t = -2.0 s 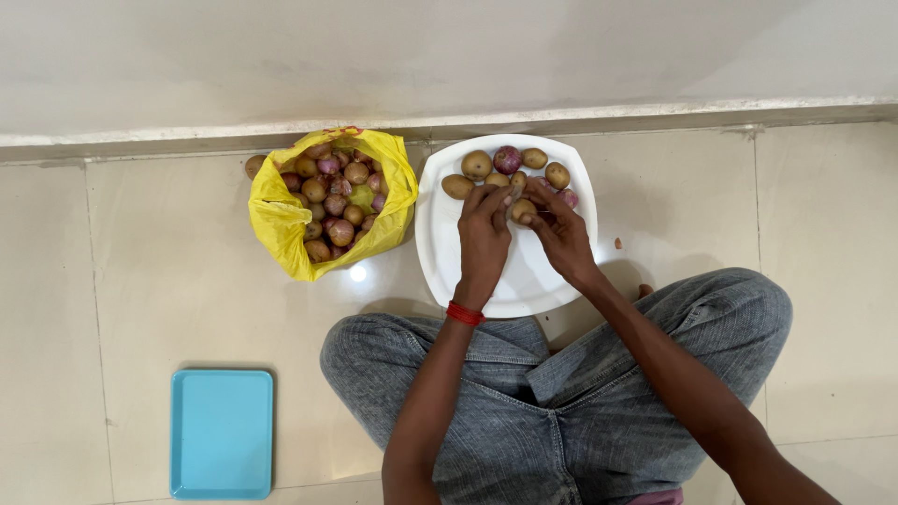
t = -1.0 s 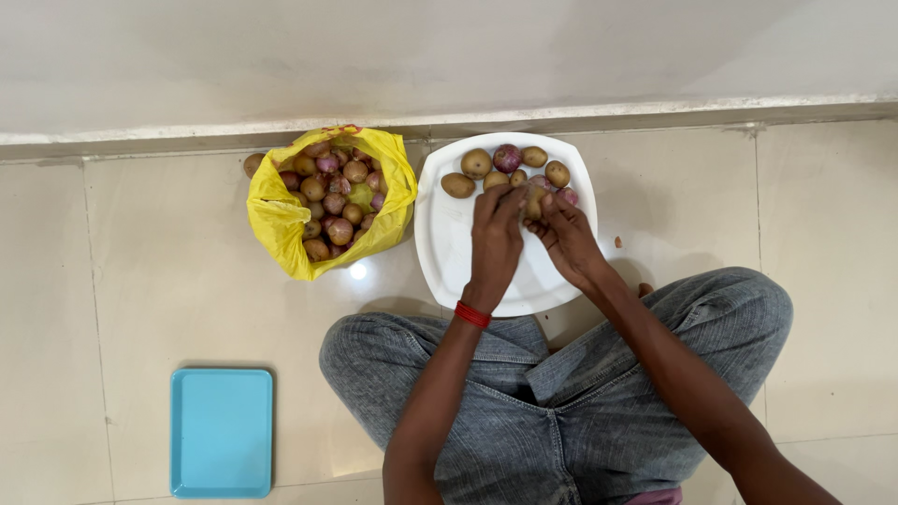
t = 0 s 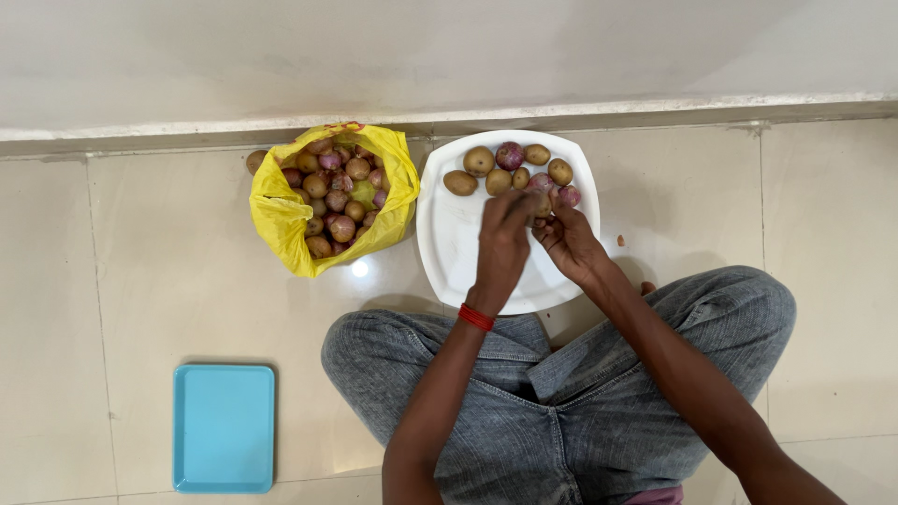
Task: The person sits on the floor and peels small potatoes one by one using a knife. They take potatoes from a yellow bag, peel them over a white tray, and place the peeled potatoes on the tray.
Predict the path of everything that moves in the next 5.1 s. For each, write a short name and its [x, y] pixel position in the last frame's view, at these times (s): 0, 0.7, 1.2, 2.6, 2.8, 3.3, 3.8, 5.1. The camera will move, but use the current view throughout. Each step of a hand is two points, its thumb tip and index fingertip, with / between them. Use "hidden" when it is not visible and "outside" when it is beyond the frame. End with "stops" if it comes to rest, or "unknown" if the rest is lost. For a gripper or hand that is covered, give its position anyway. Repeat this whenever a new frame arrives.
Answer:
small yellow-brown potato: [542, 205] [550, 204] [542, 209] [550, 204] [552, 206] [565, 216] [562, 225] [620, 211]
small flat grey scraper: [532, 203] [541, 198] [529, 201] [530, 216] [540, 227] [498, 221] [488, 222] [514, 212]
left hand: [524, 217]/[538, 193] [530, 230]/[551, 198] [526, 221]/[540, 189] [528, 208]/[527, 202] [540, 222]/[544, 220] [491, 214]/[499, 207] [497, 224]/[491, 213] [514, 210]/[509, 205]
right hand: [555, 193]/[543, 200] [554, 204]/[543, 189] [553, 197]/[532, 192] [564, 191]/[545, 181] [561, 194]/[547, 179] [558, 198]/[558, 182] [563, 212]/[558, 191] [526, 215]/[525, 202]

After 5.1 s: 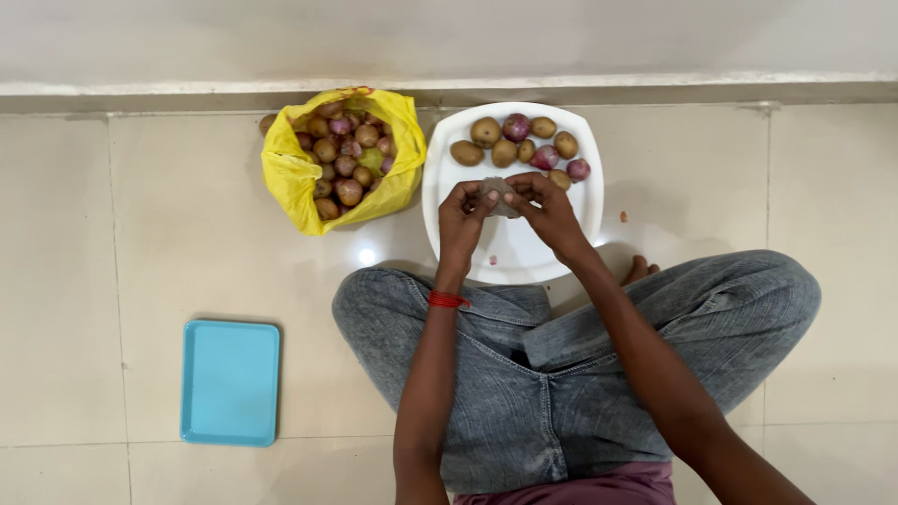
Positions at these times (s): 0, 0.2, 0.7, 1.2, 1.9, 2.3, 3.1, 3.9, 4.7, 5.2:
small reddish-brown potato: [366, 136] [366, 136] [366, 136] [433, 154] [514, 177] [516, 175] [519, 179] [513, 175] stops
small flat grey scraper: [497, 195] [518, 188] [547, 180] [564, 176] [492, 177] [507, 178] [519, 185] [506, 181] [510, 179] [502, 184]
left hand: [496, 192]/[492, 189] [518, 190]/[515, 185] [557, 192]/[544, 192] [567, 182]/[560, 174] [493, 180]/[490, 173] [504, 197]/[507, 171] [515, 209]/[527, 181] [504, 191]/[510, 164] [503, 195]/[511, 171] [498, 183]/[501, 167]
right hand: [508, 198]/[508, 185] [528, 189]/[527, 176] [431, 148]/[419, 137] [440, 151]/[417, 125] [542, 185]/[533, 170] [529, 176]/[516, 177] [533, 176]/[517, 175] [534, 178]/[514, 174] [530, 179]/[517, 183] [531, 177]/[512, 175]

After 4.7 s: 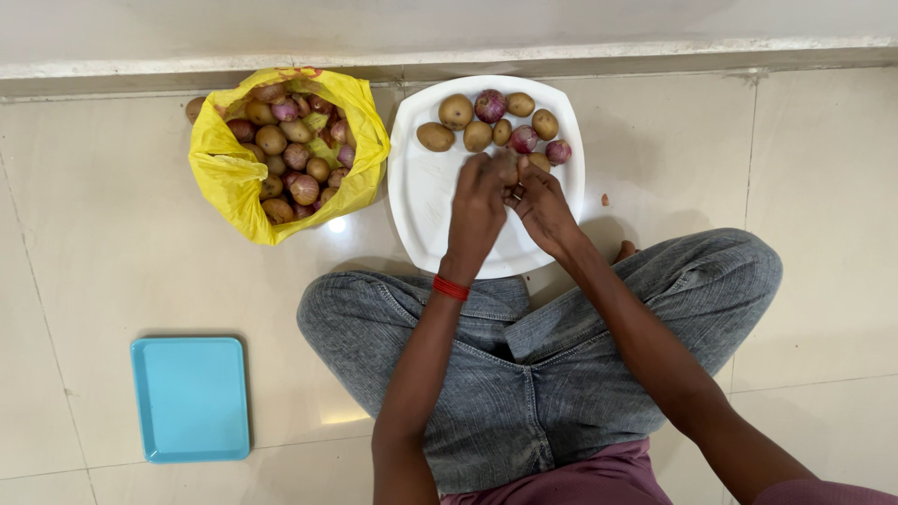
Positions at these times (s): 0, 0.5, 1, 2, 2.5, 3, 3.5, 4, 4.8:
small flat grey scraper: [502, 167] [492, 169] [499, 170] [514, 175] [513, 175] [516, 177] [506, 169] [501, 170] [521, 179]
left hand: [493, 184]/[504, 157] [487, 169]/[492, 150] [489, 183]/[500, 153] [504, 203]/[524, 170] [506, 201]/[527, 168] [507, 203]/[528, 172] [501, 187]/[511, 162] [494, 177]/[503, 155] [512, 202]/[529, 172]

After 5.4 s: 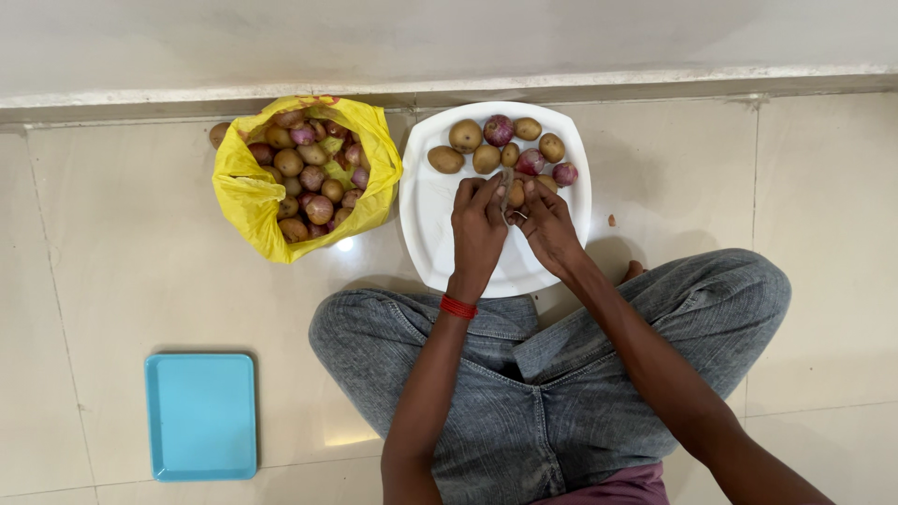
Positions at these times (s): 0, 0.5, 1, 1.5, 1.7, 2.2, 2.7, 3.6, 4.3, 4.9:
left hand: [499, 196]/[503, 177] [498, 195]/[502, 176] [502, 202]/[509, 176] [510, 205]/[517, 183] [511, 212]/[523, 187] [495, 201]/[504, 176] [492, 200]/[498, 177] [497, 200]/[503, 181] stops

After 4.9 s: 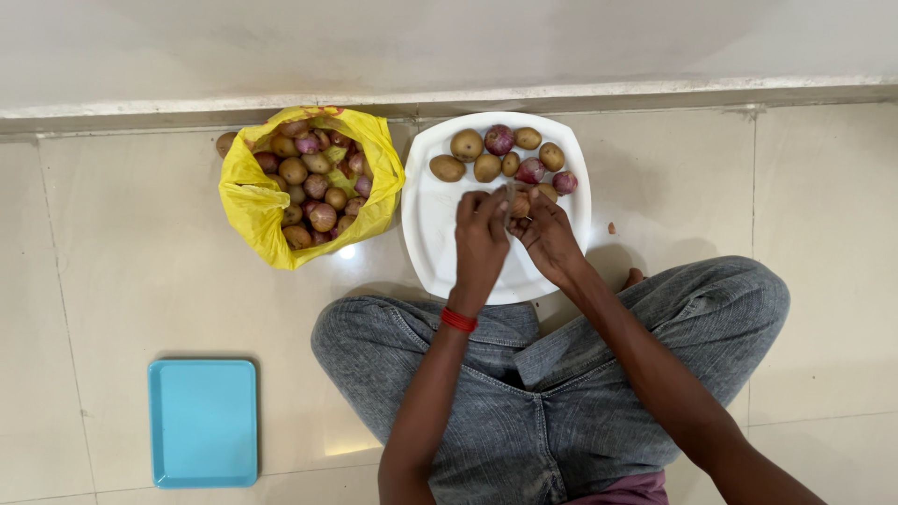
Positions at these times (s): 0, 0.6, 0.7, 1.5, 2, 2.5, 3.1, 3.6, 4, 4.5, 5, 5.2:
left hand: [500, 208]/[506, 188] [503, 221]/[513, 194] [503, 222]/[513, 192] [514, 225]/[527, 196] [516, 228]/[528, 201] [503, 220]/[512, 193] [497, 206]/[502, 187] [497, 205]/[502, 188] [497, 208]/[505, 185] [492, 211]/[500, 184] [497, 212]/[504, 184] [512, 231]/[528, 201]
right hand: [538, 190]/[514, 193] [542, 186]/[521, 175] [540, 188]/[518, 184] [537, 193]/[519, 189] [539, 190]/[517, 187] [530, 194]/[506, 188] [525, 199]/[503, 190] [528, 196]/[510, 190] [542, 184]/[520, 191] [532, 192]/[510, 190] [525, 197]/[510, 184] [533, 194]/[517, 181]

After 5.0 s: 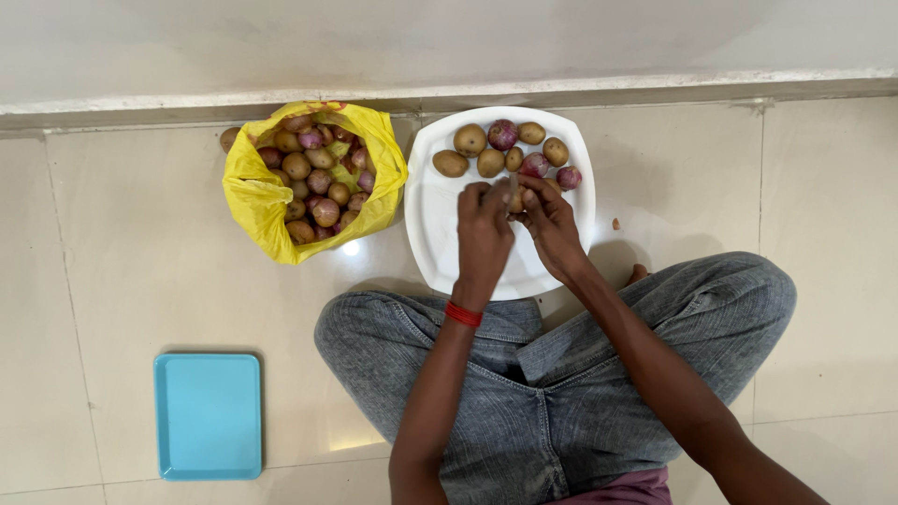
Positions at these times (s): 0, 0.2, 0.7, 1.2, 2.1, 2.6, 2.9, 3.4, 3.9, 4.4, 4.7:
left hand: [499, 207]/[506, 179] [515, 227]/[530, 196] [510, 222]/[526, 191] [507, 216]/[518, 181] [512, 218]/[527, 186] [495, 207]/[506, 174] [515, 223]/[529, 194] [508, 218]/[521, 190] [490, 212]/[498, 179] [492, 206]/[499, 177] [513, 226]/[528, 195]
right hand: [527, 193]/[513, 179] [535, 189]/[519, 177] [536, 188]/[516, 180] [543, 184]/[515, 183] [542, 183]/[520, 173] [530, 192]/[516, 176] [532, 194]/[523, 172] [518, 203]/[514, 175] [511, 209]/[508, 176] [529, 197]/[513, 179] [534, 196]/[519, 177]

